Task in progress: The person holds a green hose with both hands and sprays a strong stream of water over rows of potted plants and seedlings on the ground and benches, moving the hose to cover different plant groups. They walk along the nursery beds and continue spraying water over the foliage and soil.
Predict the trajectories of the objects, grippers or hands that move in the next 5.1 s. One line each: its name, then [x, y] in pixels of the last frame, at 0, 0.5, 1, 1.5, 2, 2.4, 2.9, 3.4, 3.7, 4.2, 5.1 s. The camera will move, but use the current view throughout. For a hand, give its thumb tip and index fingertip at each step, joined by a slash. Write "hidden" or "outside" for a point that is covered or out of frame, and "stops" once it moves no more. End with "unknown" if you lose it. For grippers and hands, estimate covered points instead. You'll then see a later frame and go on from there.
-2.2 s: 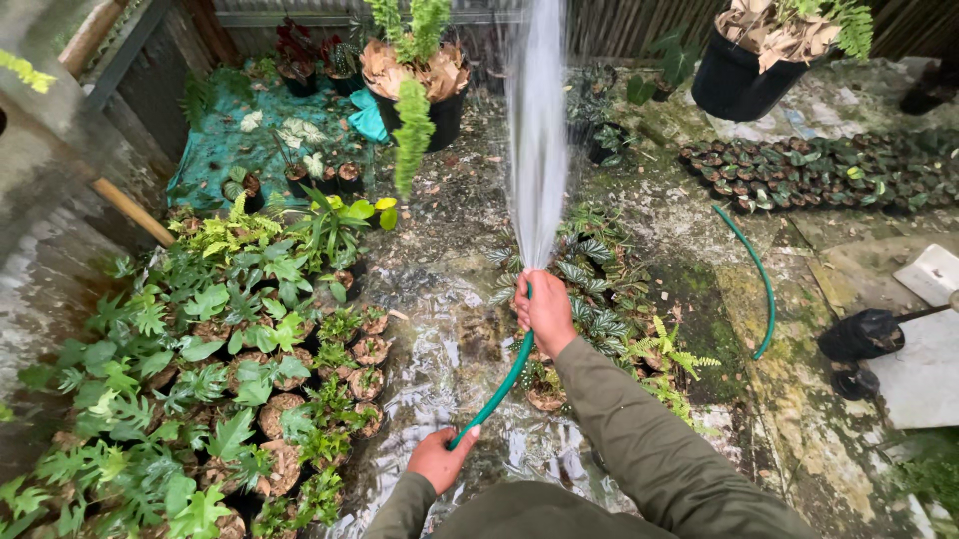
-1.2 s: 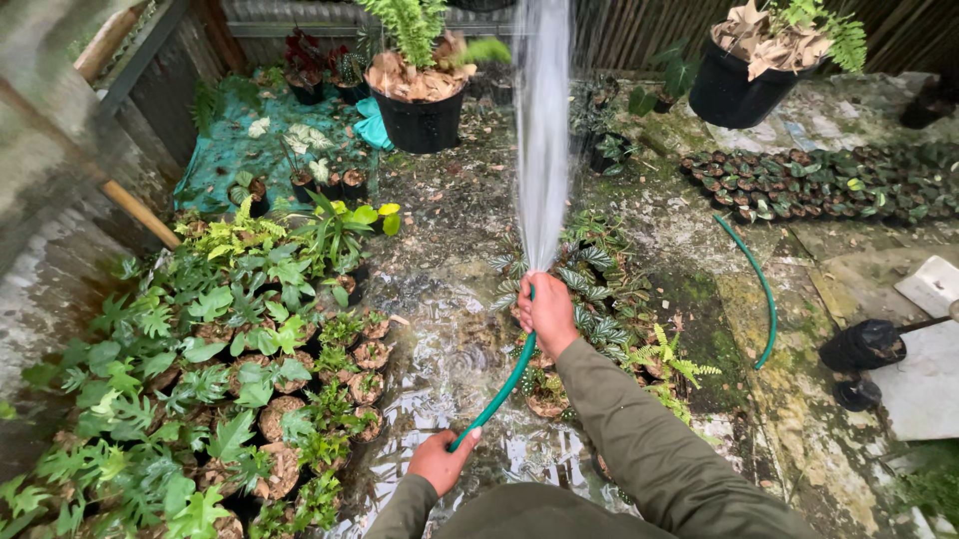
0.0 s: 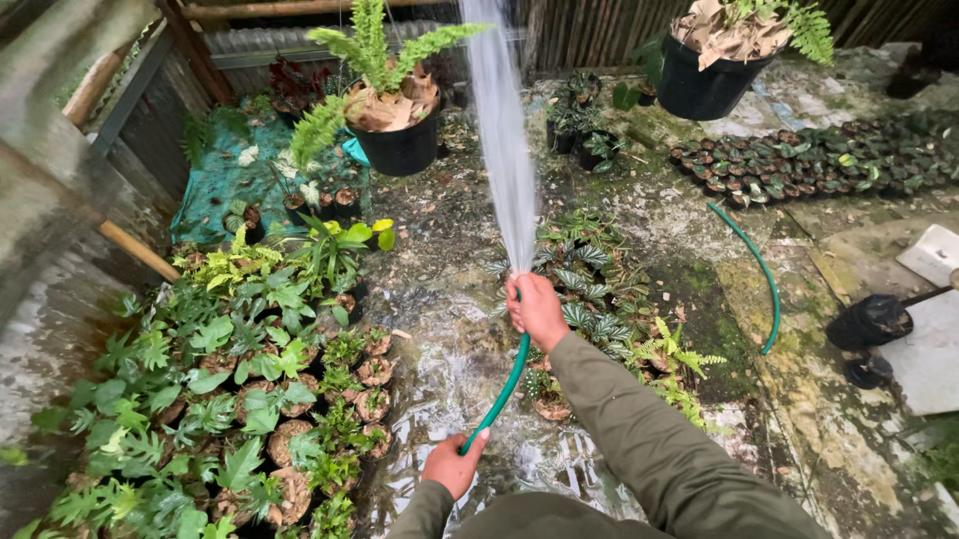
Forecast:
green garden hose: [508, 389] [513, 387] [515, 384] [506, 383] [488, 383] [483, 390] [483, 390] [485, 388] [484, 389] [483, 389] [469, 417]
left hand: [485, 435]/[467, 452] [491, 434]/[471, 461] [493, 431]/[475, 452] [482, 426]/[467, 449] [464, 426]/[446, 438] [457, 434]/[440, 444] [458, 432]/[439, 442] [458, 431]/[438, 437] [457, 434]/[441, 449] [458, 433]/[442, 452] [447, 459]/[435, 463]
right hand: [517, 281]/[514, 296] [521, 281]/[518, 297] [523, 279]/[522, 294] [531, 278]/[527, 294] [509, 282]/[504, 299] [505, 290]/[499, 306] [503, 289]/[498, 306] [505, 288]/[499, 307] [505, 289]/[500, 306] [504, 291]/[499, 306] [483, 314]/[476, 335]

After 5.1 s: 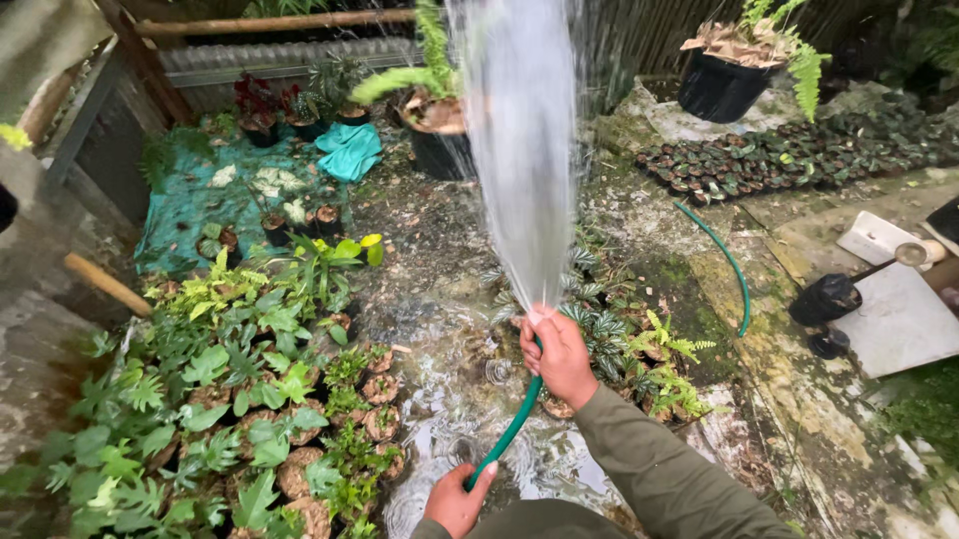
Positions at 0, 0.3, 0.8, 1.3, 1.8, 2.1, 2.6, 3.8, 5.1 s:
green garden hose: [518, 419] [514, 429] [507, 443] [509, 445] [510, 441] [512, 442] [489, 446] [488, 453] [521, 450]
left hand: [494, 465]/[475, 472] [486, 477]/[469, 496] [479, 488]/[464, 507] [480, 489]/[465, 506] [480, 490]/[462, 505] [483, 489]/[467, 505] [473, 492]/[460, 513] [472, 497]/[457, 525] [490, 486]/[467, 506]
right hand: [535, 316]/[529, 336] [528, 319]/[523, 341] [524, 332]/[519, 355] [526, 336]/[521, 356] [527, 338]/[523, 358] [525, 338]/[520, 360] [478, 347]/[479, 370] [476, 354]/[477, 375] [563, 366]/[554, 386]

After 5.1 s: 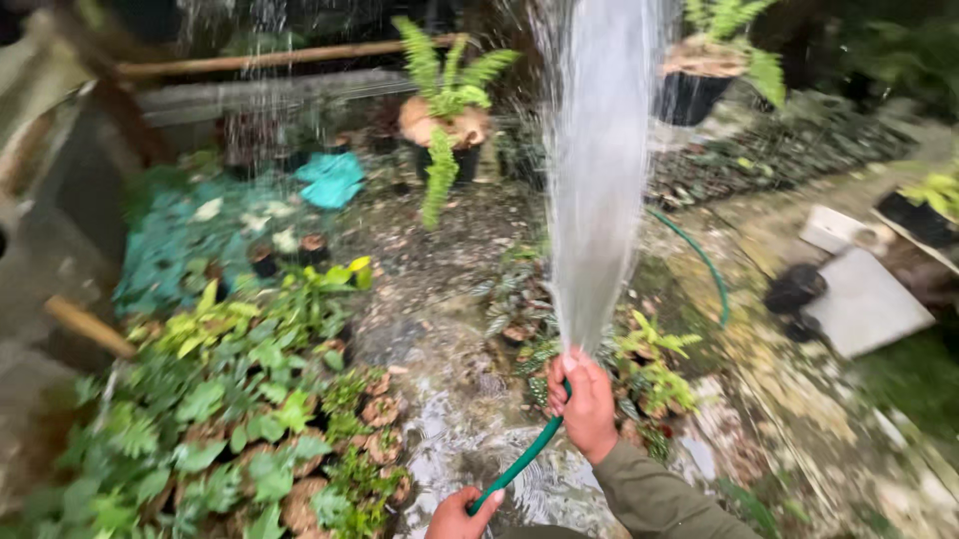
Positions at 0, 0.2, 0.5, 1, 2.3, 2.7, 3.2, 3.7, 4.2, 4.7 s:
green garden hose: [533, 449] [532, 456] [536, 462] [543, 472] [590, 491] [598, 485] [603, 471] [607, 466] [609, 462] [613, 460]
left hand: [504, 491]/[483, 514] [512, 488]/[482, 510] [518, 490]/[491, 510] [517, 498]/[489, 520] [554, 527]/outside [561, 525]/outside [566, 510]/[541, 527] [569, 509]/[542, 527] [570, 505]/[545, 524] [574, 502]/[549, 523]
right hand: [568, 360]/[561, 380] [571, 364]/[563, 383] [575, 371]/[564, 389] [587, 385]/[577, 404] [626, 392]/[619, 412] [638, 379]/[629, 400] [640, 359]/[632, 381] [643, 356]/[635, 378] stops

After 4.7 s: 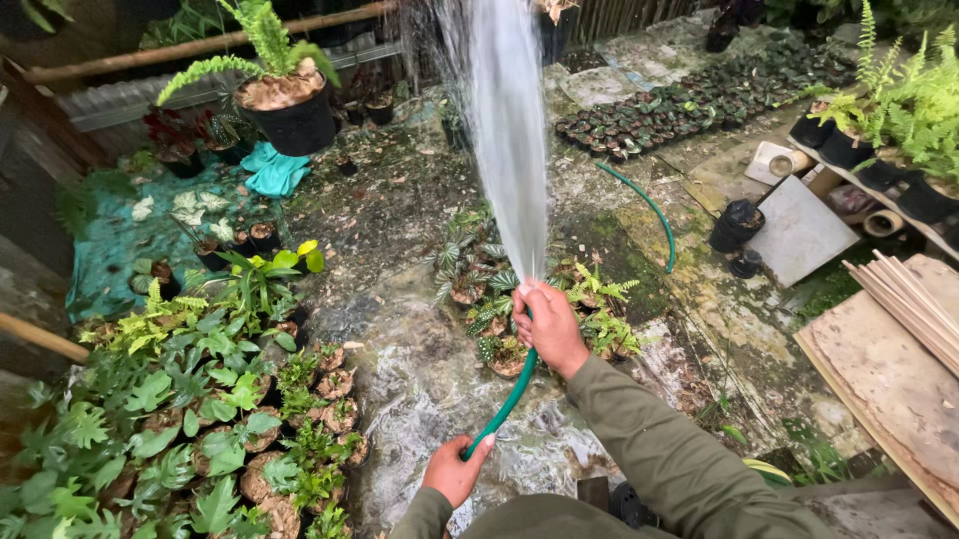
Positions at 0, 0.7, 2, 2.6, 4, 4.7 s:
green garden hose: [515, 395] [529, 406] [538, 406] [542, 399] [542, 407] [527, 408]
right hand: [525, 289]/[520, 310] [553, 294]/[546, 313] [567, 300]/[560, 318] [575, 298]/[567, 317] [574, 307]/[567, 325] [544, 298]/[539, 319]

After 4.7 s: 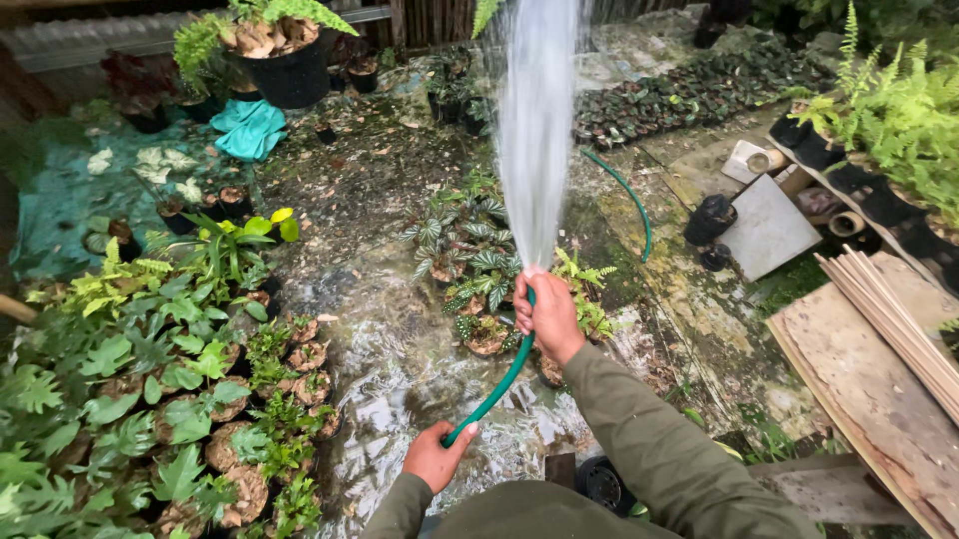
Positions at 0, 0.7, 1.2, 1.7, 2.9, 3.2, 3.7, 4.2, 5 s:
green garden hose: [505, 383] [458, 361] [451, 369] [441, 370] [446, 357] stops
left hand: [473, 429]/[455, 449] [436, 411]/[418, 437] [429, 419]/[415, 441] [417, 416]/[404, 444] [423, 407]/[410, 432] [427, 401]/[411, 426] stops
right hand: [529, 275]/[523, 295] [471, 255]/[466, 272] [465, 266]/[461, 283] [459, 271]/[455, 288] [456, 264]/[453, 279] [459, 261]/[455, 278] [457, 259]/[453, 275] [459, 261]/[456, 275] [466, 259]/[463, 273]

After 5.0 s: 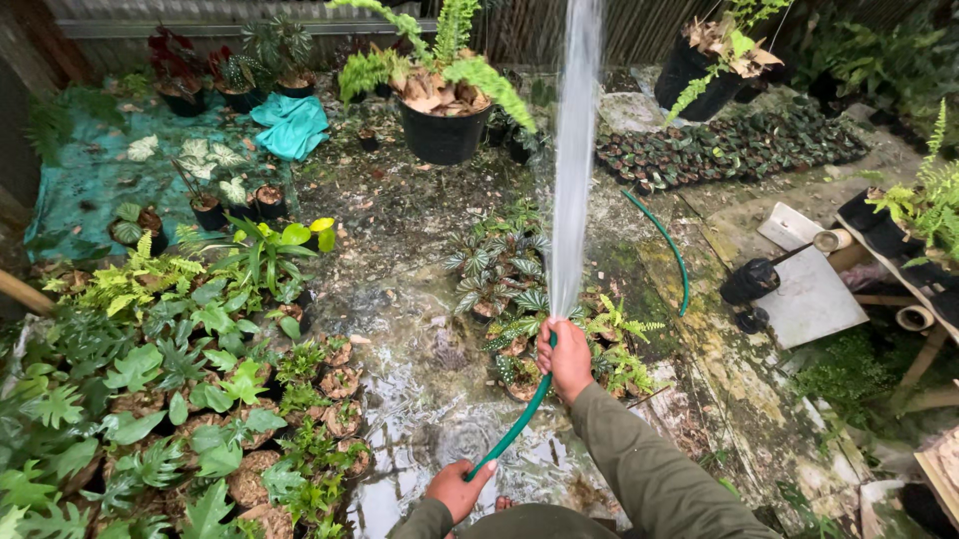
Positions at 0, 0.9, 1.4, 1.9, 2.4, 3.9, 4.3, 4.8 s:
green garden hose: [523, 419] [514, 419] [510, 417] [510, 418] [510, 421] [507, 420] [507, 417] [503, 408]
left hand: [495, 462]/[471, 485] [485, 462]/[464, 485] [475, 462]/[459, 489] [475, 463]/[457, 489] [478, 462]/[455, 490] [475, 464]/[452, 485] [475, 461]/[450, 485] [486, 442]/[462, 451]

